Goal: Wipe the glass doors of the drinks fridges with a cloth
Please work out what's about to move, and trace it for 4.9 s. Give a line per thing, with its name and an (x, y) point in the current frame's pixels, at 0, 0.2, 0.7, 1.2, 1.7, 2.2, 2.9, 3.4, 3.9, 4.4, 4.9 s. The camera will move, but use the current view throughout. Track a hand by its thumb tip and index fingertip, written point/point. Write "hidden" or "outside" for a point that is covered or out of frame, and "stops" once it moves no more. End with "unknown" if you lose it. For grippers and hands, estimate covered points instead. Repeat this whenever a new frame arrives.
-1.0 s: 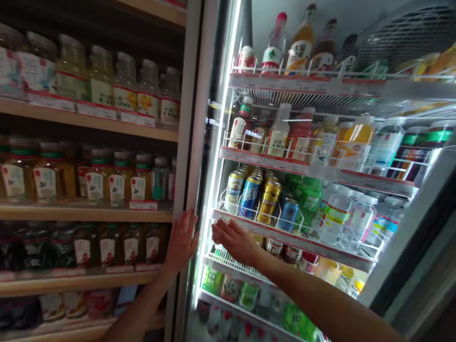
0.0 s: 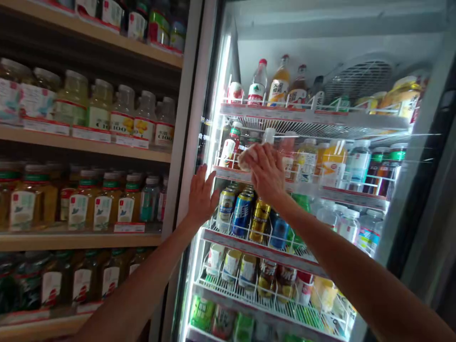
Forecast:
small beige cloth: (247, 159) (253, 167) (396, 126) (329, 150) (281, 163) (327, 122) (365, 195) (384, 186) (298, 214) (290, 213) (230, 199)
left hand: (217, 192)/(214, 174) (231, 177)/(228, 158) (243, 167)/(238, 146) (244, 166)/(238, 146) (245, 166)/(239, 146) (249, 167)/(247, 146) (271, 180)/(267, 156) (268, 200)/(266, 178) (268, 240)/(269, 218) (287, 225)/(284, 207) (249, 212)/(251, 196)
right hand: (249, 182)/(240, 165) (263, 180)/(252, 165) (363, 143)/(373, 123) (341, 163)/(339, 145) (300, 163)/(292, 145) (318, 140)/(314, 122) (367, 207)/(366, 188) (355, 210)/(362, 191) (294, 232)/(294, 213) unknown

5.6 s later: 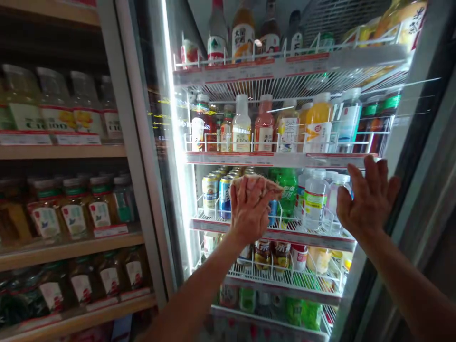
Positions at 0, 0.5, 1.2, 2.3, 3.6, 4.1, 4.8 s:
small beige cloth: (261, 187) (254, 192) (244, 198) (269, 241) (225, 210) (201, 148) (259, 129)
right hand: (336, 187)/(349, 163) (337, 188)/(351, 164) (314, 196)/(324, 174) (298, 214)/(298, 194) (301, 212)/(299, 193) (331, 185)/(344, 161) (331, 150)/(344, 119)

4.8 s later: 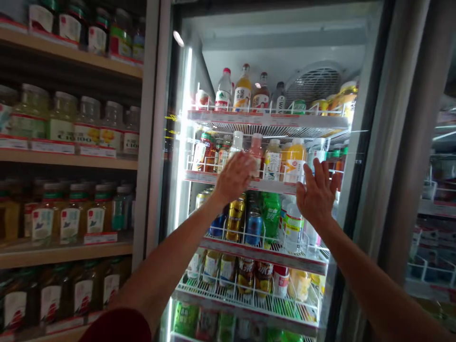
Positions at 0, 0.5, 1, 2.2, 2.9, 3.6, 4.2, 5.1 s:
small beige cloth: (247, 164) (205, 135) (261, 136) (269, 130) (241, 117) (176, 126) (240, 141) (289, 131)
left hand: (249, 179)/(256, 166) (224, 145)/(224, 129) (255, 141)/(260, 126) (259, 137)/(264, 123) (247, 123)/(249, 108) (196, 132)/(195, 117) (238, 150)/(243, 135) (299, 145)/(304, 131)
right hand: (296, 185)/(303, 165) (290, 156)/(297, 135) (287, 153)/(292, 133) (284, 128)/(289, 108) (286, 131)/(290, 113) (285, 135)/(286, 118) (285, 140)/(287, 124) (342, 155)/(347, 136)

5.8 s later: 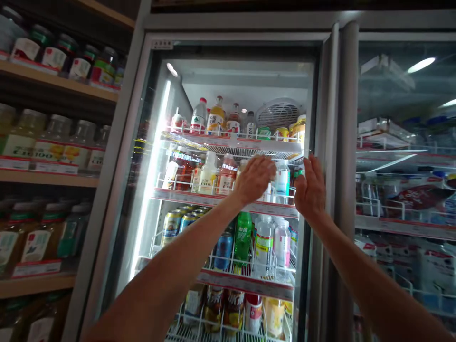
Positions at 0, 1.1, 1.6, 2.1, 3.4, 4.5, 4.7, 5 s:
small beige cloth: (265, 167) (173, 171) (159, 187) (171, 227) (178, 231) (182, 231) (165, 214) (202, 243)
left hand: (270, 179)/(278, 167) (182, 185)/(184, 169) (163, 199)/(164, 184) (164, 240)/(173, 223) (177, 241)/(180, 226) (179, 241)/(185, 228) (177, 228)/(181, 213) (199, 253)/(212, 246)
right hand: (300, 177)/(304, 155) (230, 181)/(231, 164) (225, 190)/(229, 172) (216, 221)/(218, 201) (214, 241)/(212, 220) (215, 247)/(210, 229) (216, 249)/(211, 230) (225, 250)/(221, 231)

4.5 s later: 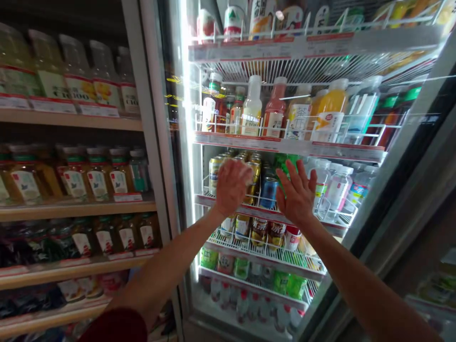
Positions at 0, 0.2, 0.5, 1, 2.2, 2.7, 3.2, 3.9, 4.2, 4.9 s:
small beige cloth: (241, 172) (222, 153) (261, 184) (224, 143) (282, 174) (394, 184) (344, 176) (276, 175) (279, 192) (321, 165)
left hand: (238, 182)/(245, 168) (235, 169)/(240, 152) (259, 193)/(275, 187) (235, 160)/(233, 143) (283, 188)/(283, 161) (225, 174)/(215, 154) (222, 177)/(214, 157) (220, 179)/(212, 159) (220, 179)/(212, 160) (216, 182)/(212, 164)
right hand: (278, 189)/(275, 170) (279, 190)/(276, 171) (290, 191)/(287, 172) (306, 187)/(314, 162) (286, 191)/(289, 168) (341, 187)/(359, 168) (312, 186)/(331, 169) (280, 190)/(281, 172) (284, 205)/(285, 189) (298, 184)/(313, 164)

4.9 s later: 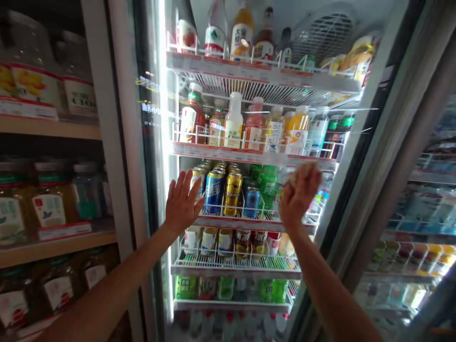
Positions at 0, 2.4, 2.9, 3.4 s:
small beige cloth: (305, 177) (241, 186) (257, 196) (213, 220)
left hand: (203, 198)/(201, 179) (199, 204)/(201, 183) (198, 203)/(200, 183) (223, 223)/(215, 211)
right hand: (286, 194)/(300, 176) (246, 205)/(238, 191) (257, 210)/(252, 198) (227, 235)/(222, 212)

